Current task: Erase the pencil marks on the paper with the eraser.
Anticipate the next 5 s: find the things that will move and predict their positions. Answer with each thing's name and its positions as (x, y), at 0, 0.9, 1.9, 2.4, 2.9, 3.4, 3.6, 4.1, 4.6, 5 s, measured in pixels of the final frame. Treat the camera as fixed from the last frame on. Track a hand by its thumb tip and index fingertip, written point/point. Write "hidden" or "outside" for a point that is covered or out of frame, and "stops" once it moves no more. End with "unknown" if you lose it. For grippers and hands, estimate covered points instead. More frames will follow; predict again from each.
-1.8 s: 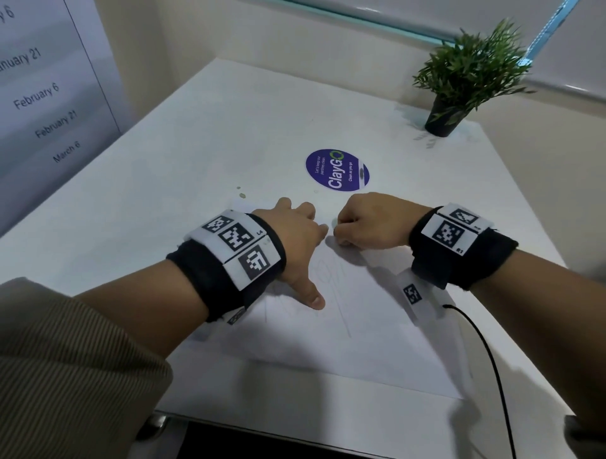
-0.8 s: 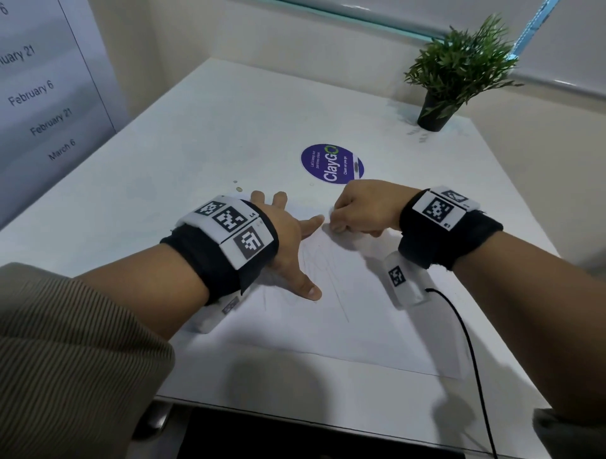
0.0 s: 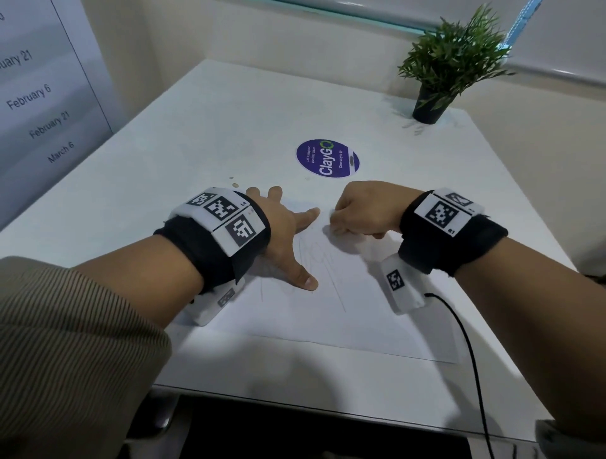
small white eraser: hidden hidden hidden hidden hidden hidden (320, 275) (324, 285) (328, 293) (340, 285)
left hand: (315, 281)/(315, 205) (318, 282)/(314, 208) (317, 289)/(315, 203) (313, 290)/(328, 225) (314, 293)/(329, 231) (309, 313)/(333, 224) (309, 312)/(333, 220) stops
right hand: (331, 226)/(350, 234) (322, 246)/(347, 253) (346, 241)/(371, 245) (329, 258)/(359, 266) (333, 247)/(359, 259) (331, 261)/(363, 271) (325, 279)/(357, 292) (328, 291)/(361, 301) (334, 301)/(368, 308) (342, 301)/(377, 306)

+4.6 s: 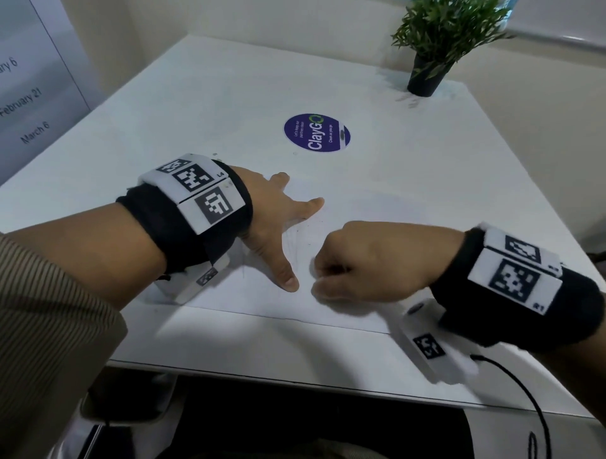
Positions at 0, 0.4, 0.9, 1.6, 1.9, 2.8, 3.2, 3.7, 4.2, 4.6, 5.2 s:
small white eraser: (314, 268) (326, 259) (346, 236) (353, 213) (301, 229) (302, 227) (291, 229) hidden hidden hidden hidden
white paper sheet with pencil marks: (307, 251) (307, 251) (307, 251) (306, 249) (310, 249) (314, 240) stops
left hand: (295, 288)/(318, 193) (295, 290)/(318, 193) (300, 288)/(321, 191) (262, 303)/(282, 181) (260, 304)/(278, 181) (283, 284)/(285, 190) (297, 280)/(282, 194) (298, 279)/(284, 190) stops
right hand: (320, 275)/(356, 281) (328, 275)/(365, 279) (344, 238)/(377, 258) (345, 210)/(355, 223) (299, 218)/(307, 235) (303, 224)/(317, 236) (297, 222)/(315, 241) (301, 216)/(323, 236) (309, 212)/(330, 232) (301, 229)/(328, 250) (309, 223)/(338, 241)

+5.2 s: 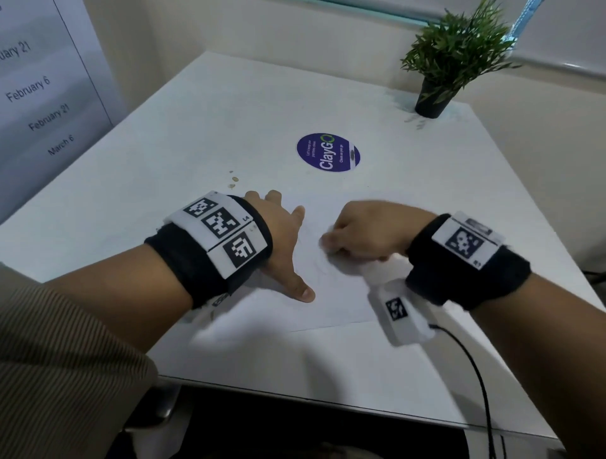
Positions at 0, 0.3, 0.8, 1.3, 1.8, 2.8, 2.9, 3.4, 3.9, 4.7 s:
small white eraser: hidden hidden hidden hidden hidden (332, 255) (357, 222) (370, 178) (303, 239) (309, 241)
left hand: (312, 296)/(297, 206) (312, 295)/(296, 205) (314, 295)/(297, 203) (315, 295)/(296, 204) (315, 292)/(297, 201) (306, 306)/(299, 205) (300, 308)/(299, 204) (287, 312)/(285, 201) (286, 317)/(270, 202) (298, 282)/(283, 225)
right hand: (322, 242)/(350, 262) (327, 239)/(357, 257) (326, 253)/(357, 272) (321, 268)/(355, 287) (323, 276)/(360, 293) (325, 246)/(333, 271) (354, 212)/(358, 231) (366, 175)/(369, 191) (305, 220)/(306, 241) (310, 233)/(325, 250)

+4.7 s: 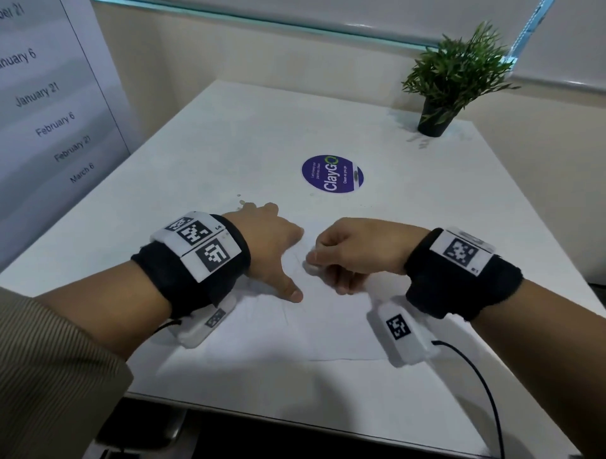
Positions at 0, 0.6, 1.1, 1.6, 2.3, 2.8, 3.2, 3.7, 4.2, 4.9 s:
left hand: (302, 305)/(288, 247) (301, 299)/(297, 234) (299, 297)/(282, 225) (297, 295)/(283, 218) (296, 303)/(281, 225) (296, 304)/(280, 227) (293, 310)/(280, 219) (292, 317)/(278, 220) (293, 320)/(278, 221) (291, 323)/(279, 220)
right hand: (314, 255)/(328, 273) (308, 250)/(335, 265) (301, 239)/(327, 255) (297, 239)/(321, 253) (290, 255)/(307, 269) (291, 260)/(309, 275) (299, 253)/(322, 266) (298, 265)/(320, 277) (288, 286)/(317, 297) (298, 272)/(325, 286)

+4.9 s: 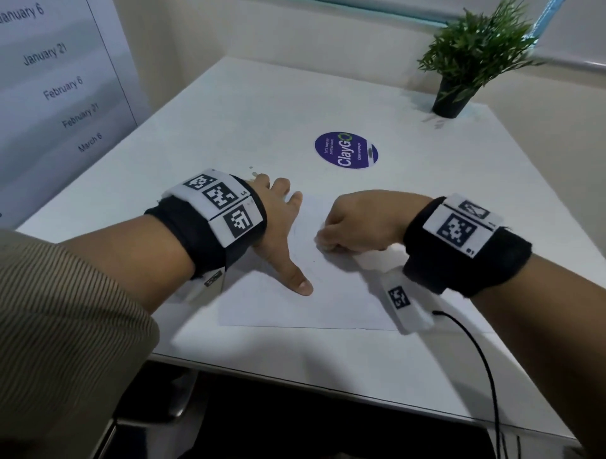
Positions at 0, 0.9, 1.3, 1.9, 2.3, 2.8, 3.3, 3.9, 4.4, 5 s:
small white eraser: hidden hidden (328, 252) (346, 219) (366, 171) (358, 185) (346, 236) (359, 239) hidden hidden
white paper sheet with pencil marks: (341, 261) (341, 261) (341, 261) (341, 261) (341, 260) (339, 266) (357, 276) stops
left hand: (307, 292)/(293, 192) (305, 298)/(296, 191) (304, 295)/(294, 189) (293, 297)/(301, 184) (280, 302)/(281, 190) (288, 308)/(279, 197) (307, 322)/(311, 203) (306, 323)/(320, 211) stops
right hand: (314, 242)/(342, 256) (306, 272)/(339, 284) (325, 265)/(355, 280) (343, 212)/(357, 234) (363, 166)/(361, 182) (350, 180)/(355, 198) (344, 221)/(347, 242) (352, 253)/(385, 263) (368, 241)/(401, 248) (350, 233)/(378, 247)

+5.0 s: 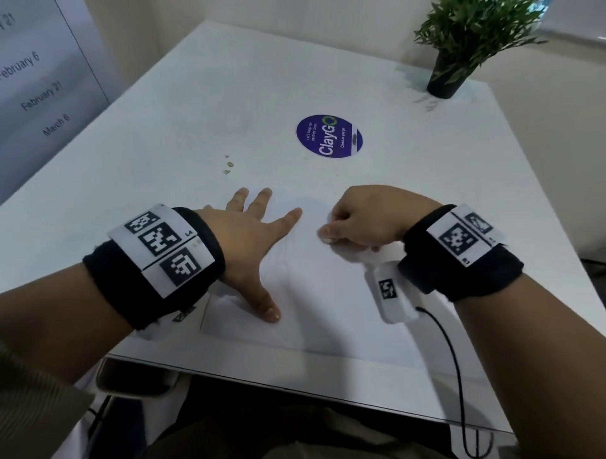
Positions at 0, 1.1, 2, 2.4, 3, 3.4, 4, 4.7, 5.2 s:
small white eraser: hidden (352, 188) (300, 218) (285, 226) hidden hidden hidden hidden hidden
left hand: (275, 325)/(297, 208) (276, 321)/(278, 199) (283, 278)/(271, 223) (284, 274)/(283, 204) stops
right hand: (324, 231)/(351, 247) (349, 182)/(350, 200) (303, 219)/(312, 235) (294, 225)/(304, 245) (292, 229)/(307, 251) (299, 210)/(310, 229) (295, 227)/(309, 245) (300, 225)/(316, 244) (294, 242)/(319, 262)

